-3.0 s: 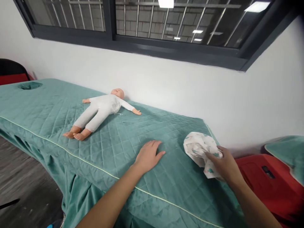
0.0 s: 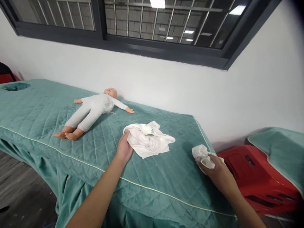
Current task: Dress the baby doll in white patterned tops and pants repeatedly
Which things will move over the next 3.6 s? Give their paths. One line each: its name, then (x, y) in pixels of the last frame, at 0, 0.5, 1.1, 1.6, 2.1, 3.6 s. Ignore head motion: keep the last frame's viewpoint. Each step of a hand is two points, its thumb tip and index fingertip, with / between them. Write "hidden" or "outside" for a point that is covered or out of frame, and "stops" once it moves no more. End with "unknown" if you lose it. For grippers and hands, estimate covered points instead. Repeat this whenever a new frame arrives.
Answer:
white patterned baby top: (148, 139) (149, 138) (144, 129) (156, 143) (150, 144) (152, 132)
white patterned baby pants: (203, 157) (201, 161) (207, 169) stops
left hand: (130, 129)/(134, 128) (134, 125)/(136, 126) (131, 112)/(135, 107) (127, 112)/(122, 112) (142, 130)/(141, 127) (145, 128)/(141, 122)
right hand: (200, 162)/(204, 156) (191, 163)/(198, 148) (173, 119)/(163, 112) (191, 126)/(188, 123) (154, 135)/(157, 131) (157, 128)/(160, 124)

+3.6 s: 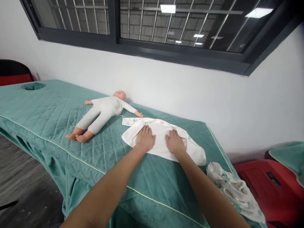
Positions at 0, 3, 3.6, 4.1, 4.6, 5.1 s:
baby doll with white cloth body: (106, 108) hidden hidden hidden (163, 134) (159, 131)
white patterned baby top: (161, 138) (141, 135) (141, 135) (141, 135) (141, 135) (143, 140)
left hand: (155, 135)/(150, 127) outside outside outside unknown

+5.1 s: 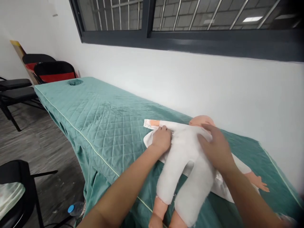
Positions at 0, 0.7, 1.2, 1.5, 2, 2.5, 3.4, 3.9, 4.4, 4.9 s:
baby doll with white cloth body: (189, 146) (196, 152) (203, 159) (198, 159) (197, 158) (205, 156) (191, 149) (189, 145) (194, 149) (188, 141)
white patterned baby top: (164, 149) (168, 149) (167, 147) (168, 148) (167, 152) (168, 149) (175, 130) (177, 136) (181, 144) (175, 138)
left hand: (167, 137)/(169, 134) (166, 128)/(165, 125) (160, 122)/(161, 122) (165, 126)/(167, 125) (177, 135)/(177, 135) (171, 128)/(170, 127) (202, 141)/(202, 141) (175, 155)/(176, 151) (204, 137)/(201, 134) (231, 156)/(233, 154)
right hand: (199, 135)/(200, 125) (175, 124)/(172, 120) (184, 132)/(179, 127) (183, 132)/(177, 127) (179, 132)/(177, 128) (238, 154)/(239, 153) (208, 147)/(210, 139) (208, 147)/(208, 140) (208, 147)/(207, 140) (204, 150)/(199, 139)

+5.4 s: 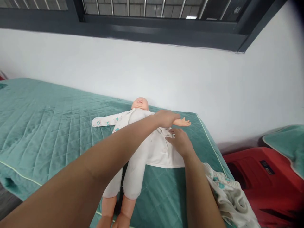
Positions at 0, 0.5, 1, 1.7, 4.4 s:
baby doll with white cloth body: (135, 124) (133, 124) (133, 126) (129, 136) (139, 128)
white patterned baby top: (161, 151) (163, 147) (166, 142) (142, 137) (142, 127)
left hand: (173, 126)/(175, 123) (169, 132)/(169, 130) (163, 131)/(163, 129) (149, 113)/(152, 111) (123, 116)/(127, 117)

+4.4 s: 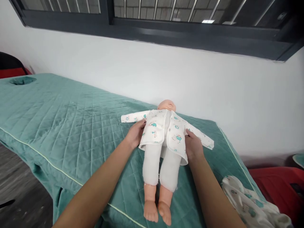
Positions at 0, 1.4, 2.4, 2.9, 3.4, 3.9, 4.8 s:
white patterned baby pants: (252, 204) (252, 204) (252, 204) (252, 204) (236, 201) (214, 198) outside
left hand: (146, 119)/(149, 120) (124, 117)/(121, 112) (143, 147)/(146, 142) (129, 128)/(129, 128) (138, 146)/(137, 143) outside/(219, 216) unknown

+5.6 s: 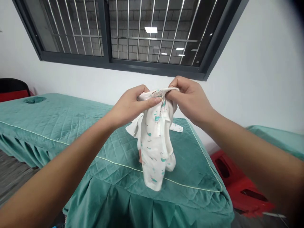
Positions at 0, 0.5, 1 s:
white patterned baby pants: (156, 136) (146, 133) (145, 148)
left hand: (160, 98)/(151, 100) (153, 103)/(154, 112) (153, 117)/(156, 124)
right hand: (165, 93)/(170, 96) (165, 105)/(163, 114) (152, 131)/(148, 134)

